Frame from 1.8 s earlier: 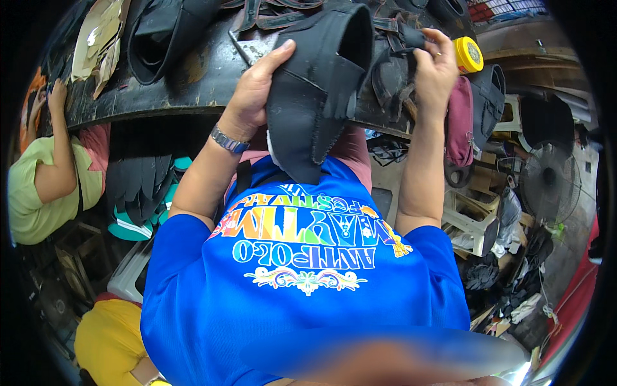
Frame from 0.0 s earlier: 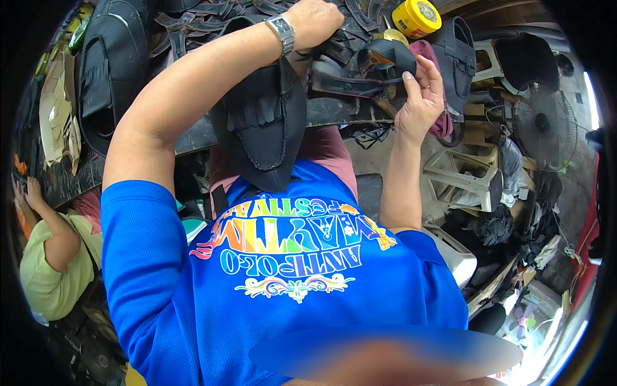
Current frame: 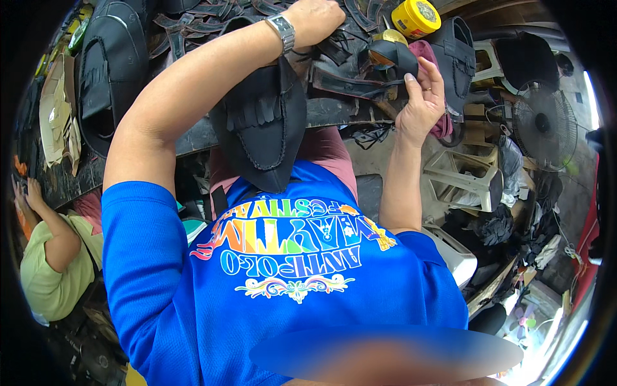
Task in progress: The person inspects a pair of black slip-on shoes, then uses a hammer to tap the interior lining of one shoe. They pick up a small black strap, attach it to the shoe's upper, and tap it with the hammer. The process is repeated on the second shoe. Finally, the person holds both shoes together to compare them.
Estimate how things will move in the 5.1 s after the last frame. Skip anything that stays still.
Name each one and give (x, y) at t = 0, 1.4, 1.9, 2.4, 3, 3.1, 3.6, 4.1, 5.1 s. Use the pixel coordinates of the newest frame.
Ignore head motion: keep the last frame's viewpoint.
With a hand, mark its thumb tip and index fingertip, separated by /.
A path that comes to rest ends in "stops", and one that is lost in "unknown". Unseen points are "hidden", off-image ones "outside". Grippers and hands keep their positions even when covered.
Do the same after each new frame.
black slip-on shoe upper: (260, 116) (260, 116) (260, 116) (260, 116) (252, 99) (251, 107) (270, 97) (268, 97) (265, 98)
small black tasseled strap: (395, 56) (424, 72) (430, 62) (453, 78) (282, 93) (280, 97) (281, 100) (278, 100) (271, 103)
black strap with brown edges: (349, 85) (365, 92) (375, 86) (369, 75) stops
left hand: (329, 27)/(322, 25) (326, 15)/(322, 19) (369, 59)/(373, 41) (361, 64)/(374, 46) (203, 103)/(218, 87) (214, 93)/(231, 83) (227, 81)/(258, 77) (227, 79)/(258, 75) (225, 83)/(256, 80)
right hand: (407, 73)/(422, 57) (423, 86)/(443, 74) (424, 73)/(448, 62) (453, 88)/(481, 67) (283, 92)/(281, 71) (285, 97)/(283, 76) (283, 94)/(280, 82) (280, 95)/(276, 82) (273, 96)/(269, 85)

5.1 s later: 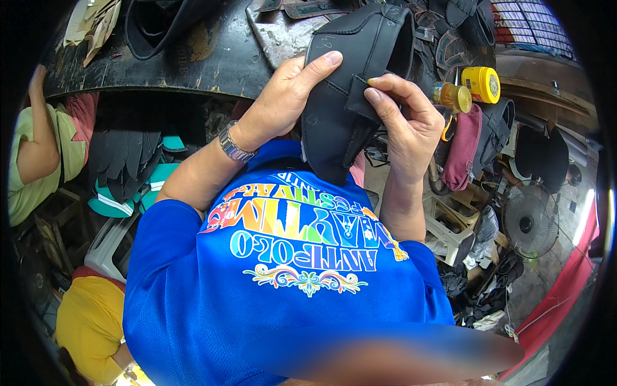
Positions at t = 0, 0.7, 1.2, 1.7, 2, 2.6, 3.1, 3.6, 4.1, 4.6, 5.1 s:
black slip-on shoe upper: (350, 87) (346, 87) (346, 84) (343, 85) (339, 84) (337, 85) (336, 86) (334, 82) (330, 84) (325, 88) (323, 92)
small black tasseled strap: (366, 99) (361, 97) (357, 91) (356, 85) (350, 85) (352, 77) (347, 83) (343, 84) (346, 99) (344, 102) (340, 104)
left hand: (333, 54)/(354, 67) (335, 60)/(348, 69) (342, 72)/(352, 70) (339, 71)/(349, 66) (335, 67)/(344, 61) (331, 67)/(340, 61) (329, 69)/(339, 63) (333, 97)/(336, 73) (324, 104)/(330, 75) (321, 111)/(328, 81) (309, 71)/(321, 73)
right hand: (371, 94)/(375, 83) (362, 93)/(368, 83) (355, 110)/(353, 90) (356, 114)/(349, 101) (352, 112)/(348, 101) (353, 107)/(341, 90) (348, 105)/(340, 94) (345, 113)/(335, 101) (362, 112)/(382, 76) (339, 111)/(343, 80) (333, 110)/(340, 73)

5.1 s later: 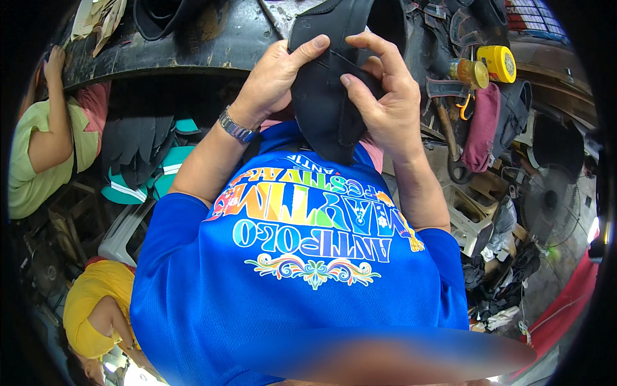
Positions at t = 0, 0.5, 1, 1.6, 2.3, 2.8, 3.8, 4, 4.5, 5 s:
black slip-on shoe upper: (337, 69) (332, 75) (328, 82) (321, 86) (333, 92) (340, 96) (340, 89) (341, 88) (338, 87) (334, 87)
small black tasseled strap: (355, 73) (358, 85) (348, 80) (335, 80) (340, 80) (339, 86) (335, 95) (335, 95) (333, 94) (329, 94)
left hand: (320, 40)/(334, 45) (322, 69)/(328, 52) (300, 73)/(310, 55) (284, 68)/(302, 60) (356, 79)/(345, 53) (345, 80)/(328, 73) (340, 89)/(330, 84) (343, 84)/(329, 84) (341, 84)/(322, 84) (333, 73)/(316, 79)
right hand: (347, 80)/(352, 42) (363, 94)/(377, 56) (385, 82)/(406, 57) (370, 77)/(392, 55) (363, 75)/(383, 54) (407, 77)/(412, 60) (370, 93)/(361, 72) (369, 90)/(361, 73) (367, 84)/(355, 76) (367, 87)/(356, 71)

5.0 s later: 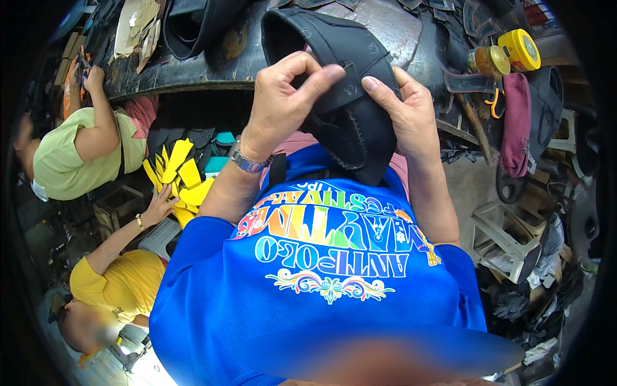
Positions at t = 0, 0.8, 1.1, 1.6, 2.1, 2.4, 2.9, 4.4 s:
black slip-on shoe upper: (337, 87) (329, 83) (324, 82) (323, 82) (324, 88) (324, 92) (323, 94) (313, 105)
small black tasseled strap: (334, 95) (329, 97) (329, 98) (332, 100) (320, 100) (313, 101) (308, 95) (294, 117)
left hand: (332, 73)/(321, 82) (339, 60)/(332, 82) (336, 62)/(330, 90) (339, 69)/(333, 92) (334, 79)/(337, 75) (318, 80)/(325, 71) (314, 70)/(319, 64) (303, 97)/(308, 78)
right hand: (369, 82)/(360, 70) (360, 95)/(370, 73) (351, 101)/(356, 86) (355, 82)/(357, 79) (386, 68)/(404, 43) (363, 86)/(346, 80) (354, 70)/(345, 64) (336, 93)/(331, 59)

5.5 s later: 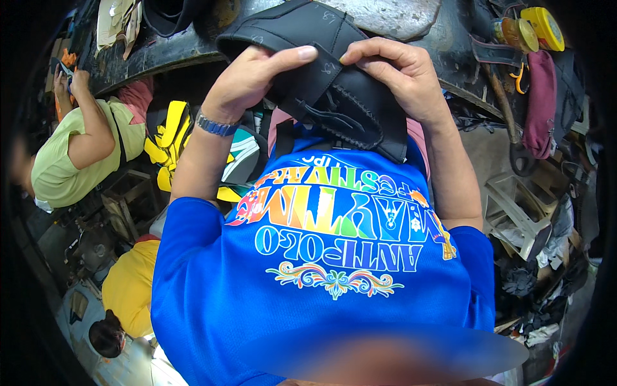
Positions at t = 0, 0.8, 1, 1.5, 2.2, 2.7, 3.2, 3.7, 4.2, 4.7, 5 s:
black slip-on shoe upper: (323, 73) (321, 79) (320, 80) (324, 78) (374, 40) (373, 60) (374, 68) (379, 66) stops
small black tasseled strap: (310, 83) (312, 86) (310, 87) (314, 79) (372, 32) (378, 45) (390, 51) (400, 57) (390, 51) (390, 69) (386, 61)
left hand: (307, 59)/(315, 51) (298, 68)/(313, 65) (314, 75)/(318, 62) (339, 82)/(333, 55) outside (304, 41)/(327, 33) (310, 33)/(337, 30) (340, 52)/(355, 33) (318, 45)/(334, 27) (321, 49)/(348, 32) (323, 46)/(348, 35)
right hand: (365, 65)/(346, 60) (367, 66)/(345, 59) (365, 66)/(343, 59) (347, 65)/(339, 40) (425, 37)/(402, 14) (426, 49)/(407, 29) (439, 61)/(419, 41) (442, 64)/(419, 42) (448, 67)/(425, 36) (440, 71)/(406, 36) (435, 68)/(405, 40)

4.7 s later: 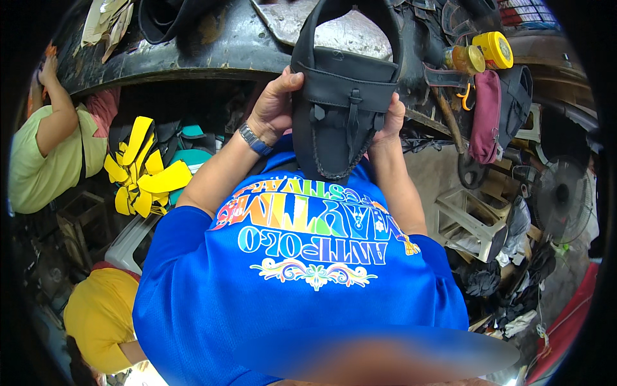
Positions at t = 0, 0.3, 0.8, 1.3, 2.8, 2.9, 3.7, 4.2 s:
black slip-on shoe upper: (342, 89) (342, 88) (342, 83) (288, 44) (340, 44) (340, 44) (333, 47) (335, 44)
small black tasseled strap: (351, 94) (348, 87) (356, 70) (325, 29) hidden hidden hidden hidden
wooden-handled hammer: (447, 116) (447, 116) (447, 116) (447, 116) (426, 55) (423, 51) (376, 54) (414, 29)
left hand: (294, 74)/(317, 60) (294, 72)/(317, 63) (299, 54)/(323, 49) (254, 18)/(289, 4) (307, 12)/outside (311, 10)/outside (305, 21)/(302, 7) (306, 14)/(307, 1)
right hand: (394, 95)/(366, 65) (390, 92)/(365, 69) (394, 76)/(368, 60) (370, 87)/(419, 30) (419, 74)/(426, 58) (413, 64)/(422, 46) (385, 56)/(395, 34) (393, 48)/(402, 26)

